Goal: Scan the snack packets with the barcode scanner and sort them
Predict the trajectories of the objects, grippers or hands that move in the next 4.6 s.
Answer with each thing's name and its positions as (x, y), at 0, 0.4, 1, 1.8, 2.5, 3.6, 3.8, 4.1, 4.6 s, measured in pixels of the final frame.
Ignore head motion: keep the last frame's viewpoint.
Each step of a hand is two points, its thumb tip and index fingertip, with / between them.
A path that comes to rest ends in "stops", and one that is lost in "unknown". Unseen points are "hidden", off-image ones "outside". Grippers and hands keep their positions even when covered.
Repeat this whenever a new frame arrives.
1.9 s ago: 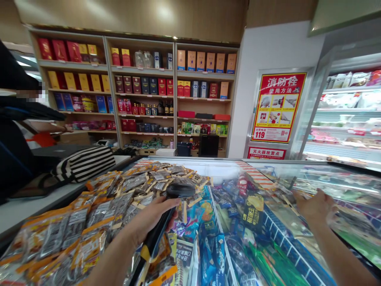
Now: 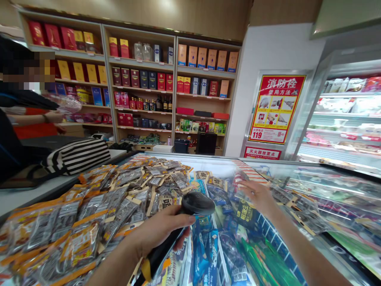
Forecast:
black and yellow barcode scanner: (186, 217) (184, 216) (193, 222) (196, 225) (194, 224) (193, 223) (174, 210) (166, 207) (162, 204)
tan-edged clear snack packet: (229, 203) (230, 203) (232, 196) (235, 188) (232, 188) (227, 193) (249, 195) hidden hidden
left hand: (193, 218)/(189, 224) (192, 217)/(188, 222) (201, 225)/(197, 234) (202, 225)/(198, 238) (200, 226)/(195, 237) (200, 232)/(196, 235) (186, 209)/(182, 216) (178, 203)/(172, 212) (175, 202)/(167, 212)
right hand: (243, 190)/(239, 183) (238, 217)/(226, 196) unknown

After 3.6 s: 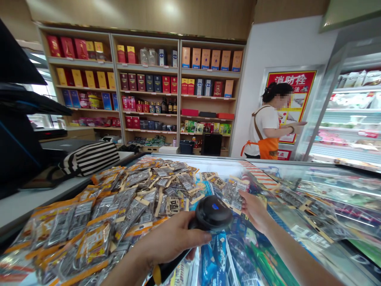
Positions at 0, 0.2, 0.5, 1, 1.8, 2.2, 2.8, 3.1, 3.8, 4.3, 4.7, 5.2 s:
black and yellow barcode scanner: (201, 225) (182, 211) (174, 208) (170, 205) (186, 217) (195, 224) (196, 223) (198, 227) (185, 215) (167, 202) (170, 204) (189, 219)
tan-edged clear snack packet: (235, 195) (257, 197) hidden hidden hidden hidden hidden hidden hidden hidden hidden hidden
tan-edged clear snack packet: (218, 183) (218, 183) (218, 183) (218, 183) (229, 190) (234, 188) (235, 188) (234, 188) (249, 188) (272, 199) (272, 199) hidden
tan-edged clear snack packet: (208, 176) (208, 176) (208, 176) (208, 176) (208, 176) (208, 176) (208, 176) (208, 176) (208, 176) (208, 176) (219, 187) (244, 186)
left hand: (208, 234)/(205, 236) (194, 210)/(190, 217) (185, 204)/(180, 213) (182, 203)/(175, 213) (196, 217)/(193, 225) (203, 226)/(200, 231) (205, 226)/(202, 236) (207, 232)/(202, 238) (196, 215)/(192, 221) (179, 199)/(173, 207) (183, 202)/(178, 211) (198, 222)/(195, 227)
right hand: (239, 191)/(234, 195) (262, 189)/(260, 192) (261, 184)/(266, 177) (247, 186)/(247, 184) (235, 187)/(233, 187) (238, 187)/(240, 185) (238, 188)/(240, 184) (237, 189)/(239, 184) (255, 186)/(254, 184) (230, 185)/(228, 178) (223, 195)/(221, 191) (247, 185)/(244, 185)

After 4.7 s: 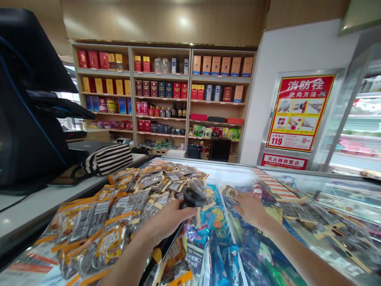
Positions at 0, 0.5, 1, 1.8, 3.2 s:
black and yellow barcode scanner: (183, 209) (204, 226) (212, 235) (209, 232) (210, 235)
tan-edged clear snack packet: (231, 195) (259, 195) (249, 202) (247, 200) (244, 200)
left hand: (196, 208)/(191, 216) (214, 231)/(210, 236) (223, 242)/(217, 249) (221, 237)/(215, 247) (222, 235)/(219, 249)
right hand: (235, 203)/(232, 198) (262, 194)/(257, 194) (252, 197)/(247, 197) (251, 194)/(247, 194) (247, 195)/(243, 194)

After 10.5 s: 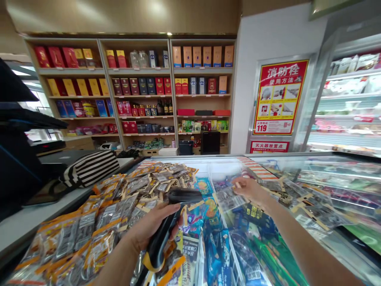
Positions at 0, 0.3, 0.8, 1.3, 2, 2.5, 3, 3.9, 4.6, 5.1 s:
black and yellow barcode scanner: (173, 214) (179, 218) (167, 213) (177, 217) (174, 222) (183, 222) (185, 212) (183, 222) stops
tan-edged clear snack packet: (230, 199) (232, 198) (200, 223) (229, 200) (227, 201) (221, 184) (224, 182) (223, 185) (226, 186) (227, 187)
left hand: (180, 204)/(182, 217) (186, 207)/(187, 220) (175, 203)/(179, 219) (184, 208)/(184, 221) (181, 216)/(181, 228) (188, 222)/(186, 232) (192, 212)/(189, 224) (186, 221)/(185, 230) (184, 221)/(185, 235) (186, 223)/(186, 237)
right hand: (234, 190)/(232, 184) (228, 184)/(224, 182) (209, 231)/(202, 214) (232, 192)/(232, 185) (228, 194)/(228, 188) (222, 179)/(222, 174) (226, 177)/(226, 172) (226, 179)/(226, 174) (232, 178)/(229, 175) (236, 177)/(230, 177)

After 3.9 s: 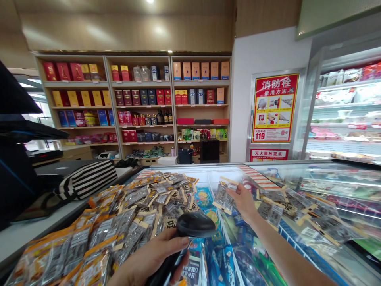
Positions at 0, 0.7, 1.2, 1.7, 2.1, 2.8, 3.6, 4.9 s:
left hand: (188, 237)/(187, 248) (186, 238)/(187, 254) (188, 239)/(188, 255) (190, 238)/(186, 252) (189, 246)/(186, 255) (189, 234)/(187, 248) (187, 235)/(185, 250) (188, 236)/(185, 260)
right hand: (228, 189)/(228, 184) (234, 188)/(231, 186) (239, 187)/(232, 188) (236, 186)/(229, 186) (233, 188)/(229, 188) (236, 187)/(230, 186) stops

